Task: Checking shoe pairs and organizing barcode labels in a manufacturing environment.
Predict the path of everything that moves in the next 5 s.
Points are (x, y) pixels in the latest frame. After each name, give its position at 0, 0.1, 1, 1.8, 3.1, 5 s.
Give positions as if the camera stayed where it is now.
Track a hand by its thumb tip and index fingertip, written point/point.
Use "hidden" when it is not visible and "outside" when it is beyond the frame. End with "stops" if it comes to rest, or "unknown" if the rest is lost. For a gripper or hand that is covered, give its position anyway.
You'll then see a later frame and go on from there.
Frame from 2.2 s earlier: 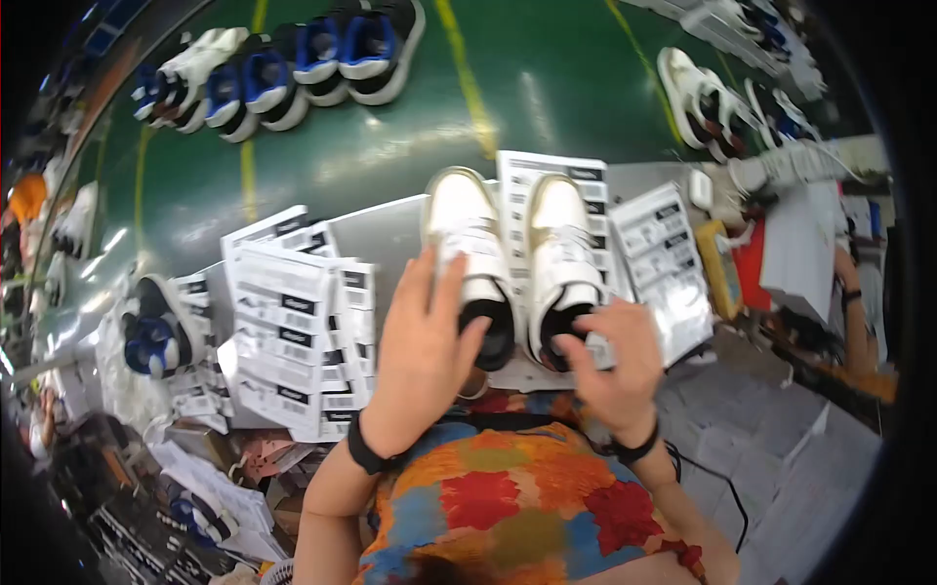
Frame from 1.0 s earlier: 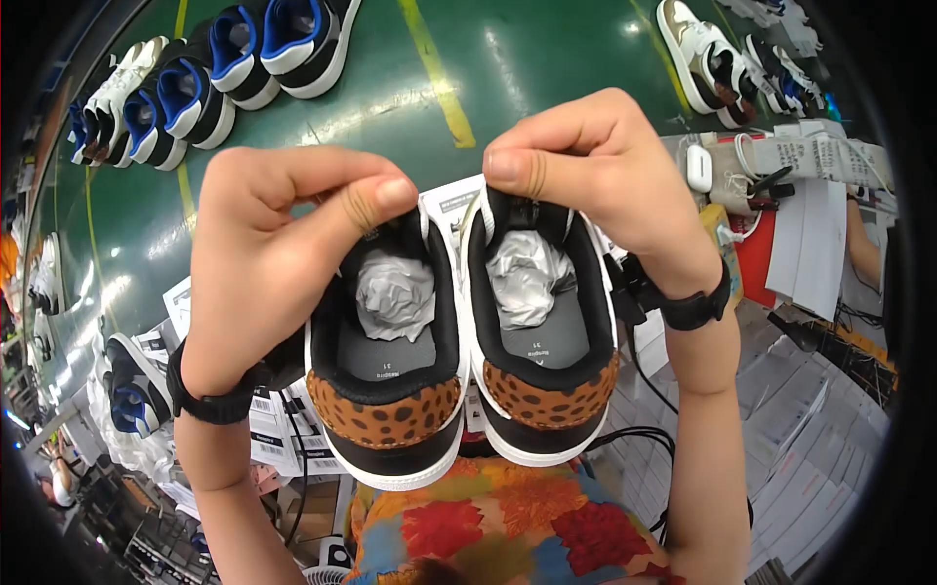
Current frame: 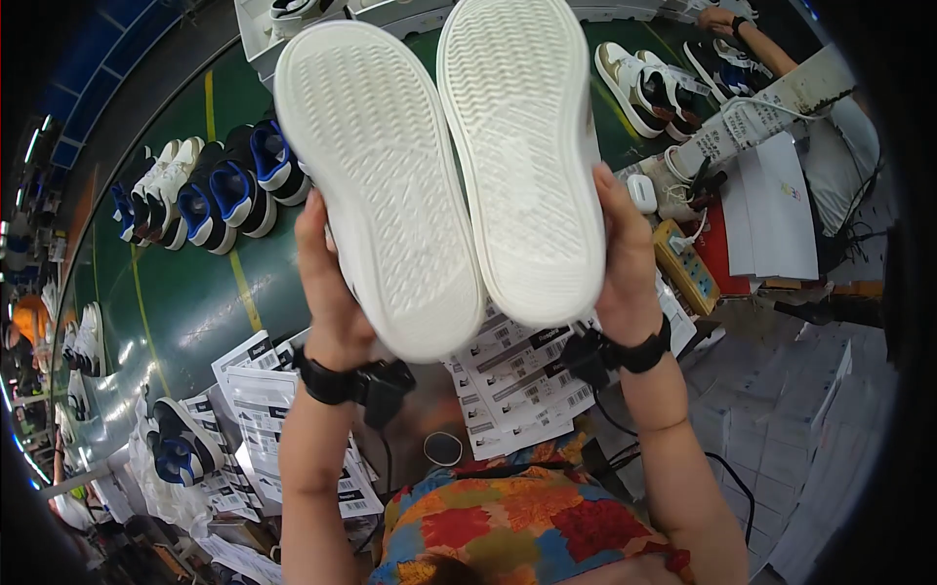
white sneaker with leopard heel, left shoe: (381, 190) (409, 128) (451, 154) stops
white sneaker with leopard heel, right shoe: (524, 154) (524, 114) (607, 90) stops
black sneaker with blue lining, left shoe: (278, 161) (278, 161) (278, 161) (278, 161) (384, 356) (436, 110)
black sneaker with blue lining, right shoe: (298, 154) (298, 154) (298, 154) (298, 154) (498, 341) (482, 80)
barcode label strip: hidden hidden (502, 326) (505, 332) (557, 89) (557, 89)
left hand: (308, 194)/(371, 158) (375, 122)/(378, 121) (481, 380)/(470, 303) (475, 378)/(462, 296) (402, 393)/(386, 367) (431, 234)/(415, 217)
right hand: (597, 168)/(563, 151) (561, 108)/(585, 101) (549, 325)/(547, 294) (534, 365)/(540, 344) (484, 375)/(474, 355) (449, 128)/(454, 86)

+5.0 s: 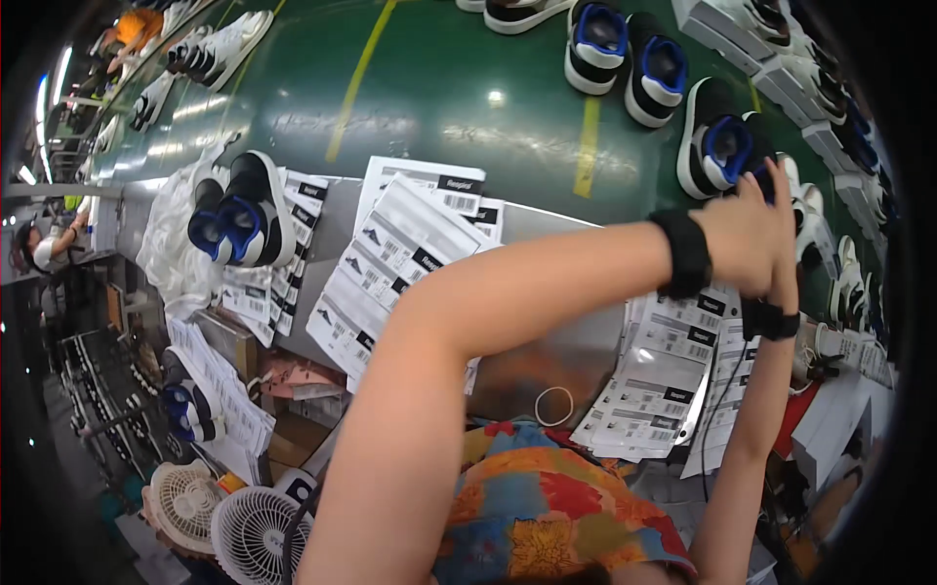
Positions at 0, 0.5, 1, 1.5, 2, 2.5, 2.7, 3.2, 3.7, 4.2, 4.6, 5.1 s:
black sneaker with blue lining, right shoe: (756, 154) (759, 181) stops
black sneaker with blue lining, left shoe: (596, 44) (596, 44) (596, 44) (596, 44) (596, 44) (596, 44) (596, 44) (596, 44) (596, 44) (655, 54) (647, 313) (645, 281)
black sneaker with blue lining, right shoe: (654, 73) (654, 73) (654, 73) (654, 73) (654, 73) (654, 73) (654, 73) (654, 73) (654, 73) (712, 84) (708, 322) (692, 309)
white sneaker with leopard heel, left shoe: outside outside outside outside outside outside outside outside outside outside (429, 40) (429, 40)
white sneaker with leopard heel, right shoe: outside outside outside outside outside outside outside outside outside outside (499, 54) (499, 54)
pair of black sneakers with blue lining: outside outside outside outside outside outside outside outside outside (341, 24) stops
barcode label sheet with three labels: (392, 263) (386, 304) (379, 287) (373, 303) (373, 303) hidden hidden hidden hidden hidden hidden hidden
mostly peeled barcode label sheet: hidden hidden (453, 167) (602, 229) (552, 282) (387, 315) (402, 284) stops
barcode label strip: hidden hidden hidden hidden hidden (583, 334) (684, 309) (802, 206) (796, 181) (808, 197) (817, 211) (817, 211)
left hand: (725, 245)/(713, 220) (342, 313)/(317, 276) (341, 324)/(338, 298) (428, 372)/(394, 241) (493, 329)/(498, 274) (344, 283)/(310, 260) (364, 170)/(337, 101) (442, 8)/outside (337, 20)/outside (546, 41)/(527, 15) (633, 292)/(613, 197) (612, 307)/(642, 281)
right hand: (740, 173)/(756, 148) (526, 244)/(532, 209) (484, 153)/(489, 138) (757, 196)/(746, 135) (634, 236)/(650, 191) (695, 309)/(697, 288) (743, 312)/(753, 291) (807, 205)/(814, 214) (773, 175)/(822, 167) (666, 135)/(688, 101) (641, 373)/(672, 340) (669, 339)/(690, 320)

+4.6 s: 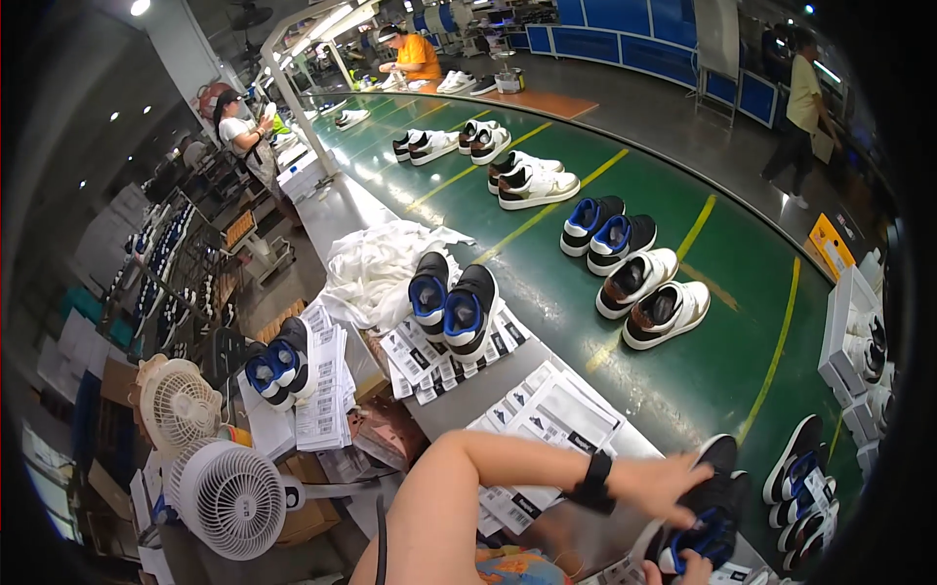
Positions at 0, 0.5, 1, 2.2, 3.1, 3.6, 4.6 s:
black sneaker with blue lining, left shoe: (691, 505) (674, 498) (677, 509) (731, 409) (727, 417) stops
black sneaker with blue lining, right shoe: (717, 526) (691, 533) (700, 553) (792, 454) (753, 439) stops
barcode label strip: hidden hidden hidden hidden (547, 438) (560, 460) (773, 443)
left hand: (676, 512)/(698, 452) (661, 515)/(689, 502) (733, 466)/(724, 464) (735, 396)/(722, 378) (508, 457)/(540, 396) (513, 436)/(546, 388) unknown
right hand: (651, 565)/(683, 550) (678, 554)/(701, 541) (746, 485)/(740, 486) (778, 489)/(787, 480) (569, 469)/(576, 464) (589, 471)/(601, 474) (559, 540)/(589, 519)

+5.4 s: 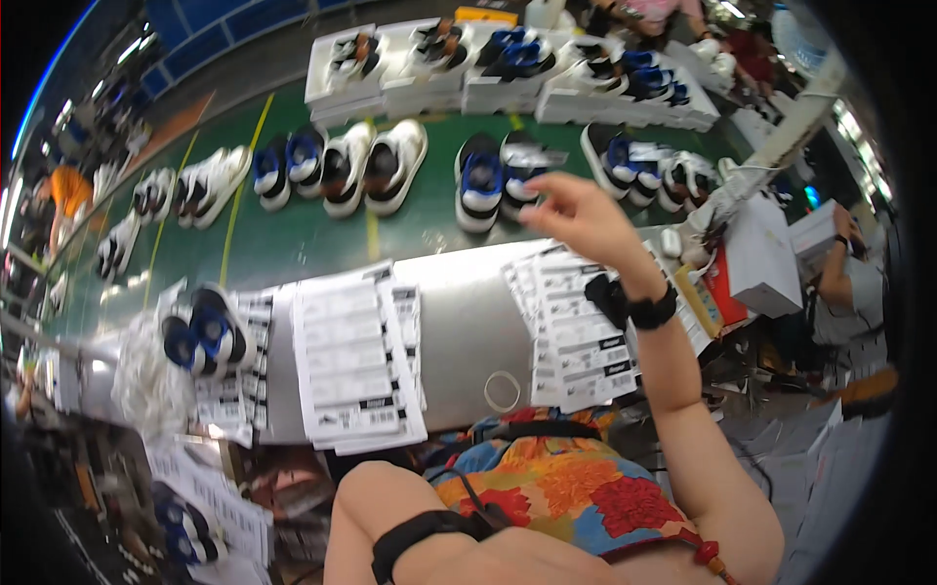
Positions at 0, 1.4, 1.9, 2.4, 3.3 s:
white sneaker with leopard heel, left shoe: (347, 168) (472, 301) (477, 301) (475, 305) (392, 97)
white sneaker with leopard heel, right shoe: (395, 165) (526, 326) (544, 344) (551, 350) (502, 101)
left hand: outside (497, 398)/(490, 373) (474, 278)/(471, 266) (478, 252)/(471, 263) (392, 171)/(360, 136)
right hand: (538, 215)/(539, 193) (537, 365)/(558, 308) (524, 256)/(525, 254) (517, 243)/(515, 248) (567, 191)/(555, 137)

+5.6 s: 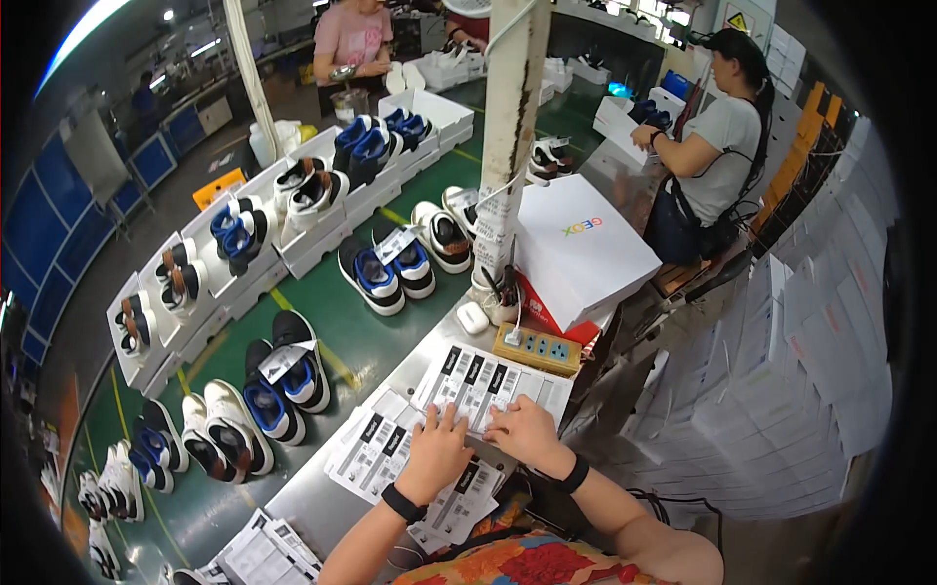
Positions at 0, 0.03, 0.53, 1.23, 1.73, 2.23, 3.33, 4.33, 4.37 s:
black sneaker with blue lining, left shoe: (274, 395) (274, 395) (274, 395) (274, 395) (274, 395) (275, 386) (321, 353) stops
black sneaker with blue lining, right shoe: (300, 361) (300, 361) (300, 361) (300, 361) (300, 361) (297, 351) (342, 329) stops
white sneaker with leopard heel, left shoe: (209, 437) (209, 437) (209, 437) (209, 437) (209, 437) (206, 408) (247, 389) stops
white sneaker with leopard heel, right shoe: (239, 427) (239, 427) (239, 427) (239, 427) (239, 427) (236, 392) (280, 370) stops
small black sneaker with blue lining, left shoe: outside outside outside outside outside outside (147, 583) (307, 521) (304, 519)
small black sneaker with blue lining, right shoe: outside outside outside outside outside outside (165, 546) (365, 488) (363, 485)
barcode label strip: hidden hidden (573, 354) (329, 449) (209, 427) (267, 350) stops
left hand: (468, 450)/(464, 419) (467, 449)/(463, 419) (466, 443)/(461, 413) (252, 511)/(282, 479) (280, 499)/(236, 476) (272, 423)/(252, 417) (180, 564)/(177, 582) (296, 486)/(292, 482) (293, 482)/(292, 480)
right hand: (489, 434)/(490, 422) (488, 433)/(489, 422) (606, 371)/(598, 378) (336, 448)/(341, 440) (216, 428)/(236, 412) (307, 427)/(301, 397) (339, 519)/(306, 488) (312, 456)/(317, 455) (308, 453)/(313, 453)

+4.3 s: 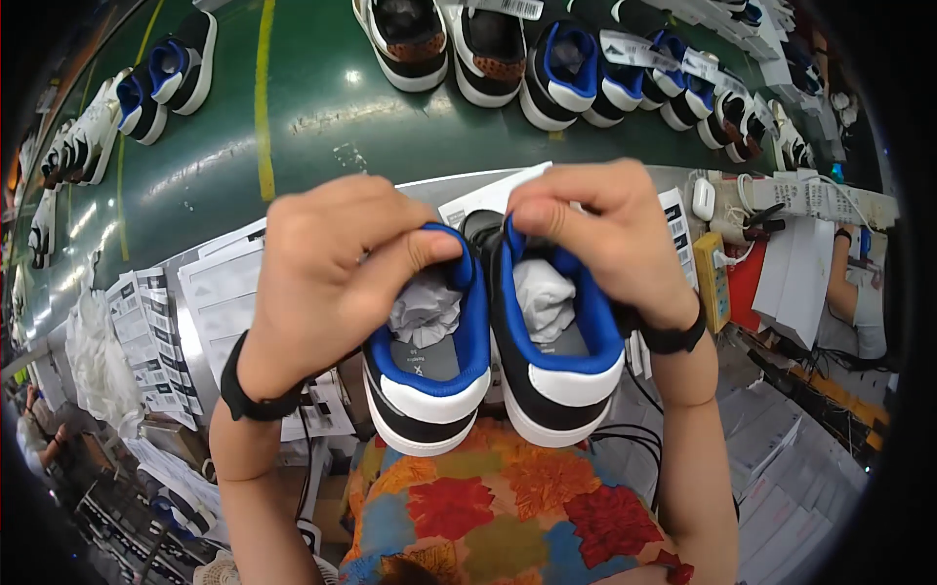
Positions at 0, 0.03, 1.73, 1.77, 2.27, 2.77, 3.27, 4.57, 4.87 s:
small black sneaker with blue lining, left shoe: (426, 336) (427, 335) (253, 119) stops
small black sneaker with blue lining, right shoe: (553, 325) (559, 322) (321, 73) (315, 90) stops
barcode label sheet with three labels: hidden hidden hidden hidden (213, 294) (245, 348) (239, 343) (207, 339) (247, 460)
mostly peeled barcode label sheet: (242, 322) (242, 322) (242, 322) (242, 322) (251, 363) (150, 361) (115, 390) stops
left hand: (428, 244)/(424, 232) (432, 237)/(428, 228) (218, 152)/(212, 117) (213, 176)/(213, 141) (222, 391)/(201, 367) (137, 376)/(113, 358) (232, 360)/(223, 346) (234, 405)/(213, 386) (233, 467)/(221, 440)
right hand: (513, 217)/(509, 215) (510, 208)/(505, 208) (329, 124)/(340, 75) (328, 151)/(334, 99) (336, 340)/(328, 315) (261, 266)/(263, 239) (239, 265)/(245, 249) (185, 407)/(158, 375) (255, 421)/(225, 424)

